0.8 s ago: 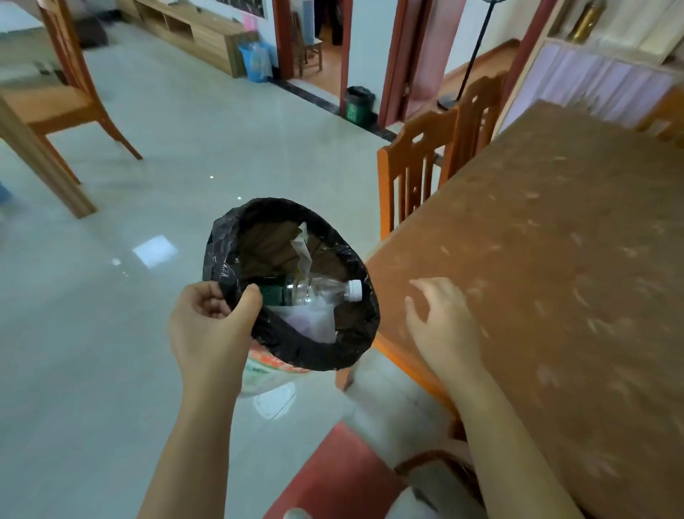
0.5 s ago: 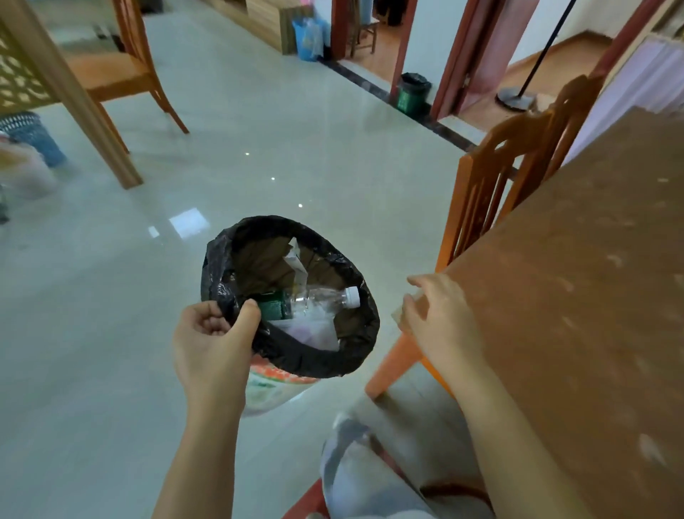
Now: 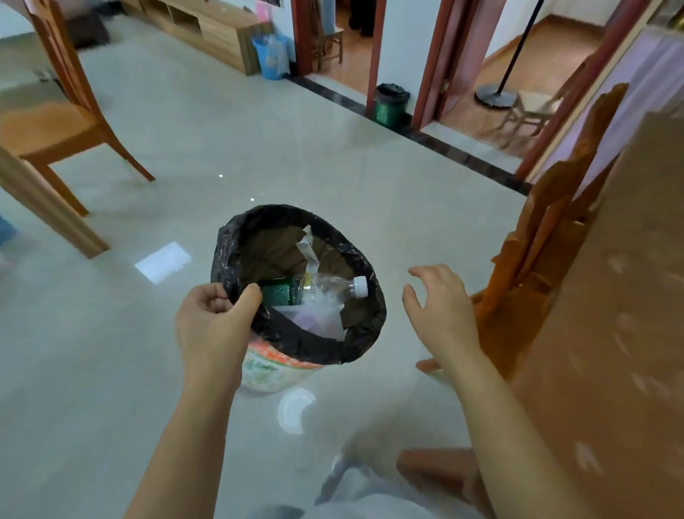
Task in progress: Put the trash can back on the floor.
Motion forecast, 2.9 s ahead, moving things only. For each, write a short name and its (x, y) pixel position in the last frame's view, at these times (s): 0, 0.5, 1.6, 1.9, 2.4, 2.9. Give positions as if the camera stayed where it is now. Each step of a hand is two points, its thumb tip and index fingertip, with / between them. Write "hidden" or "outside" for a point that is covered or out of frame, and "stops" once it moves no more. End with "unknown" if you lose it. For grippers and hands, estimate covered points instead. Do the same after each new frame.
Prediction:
trash can with black liner: (297, 291) (267, 166) (380, 207) (376, 235) (375, 275) (376, 286)
left hand: (251, 285)/(229, 300) (244, 159)/(226, 161) (368, 194)/(365, 187) (365, 219)/(365, 211) (366, 256)/(365, 251) (367, 267)/(368, 268)
right hand: (407, 282)/(410, 267) (342, 190)/(351, 186) (393, 223)/(399, 229) (371, 249)/(377, 254) (369, 283)/(375, 288) (368, 285)/(372, 290)

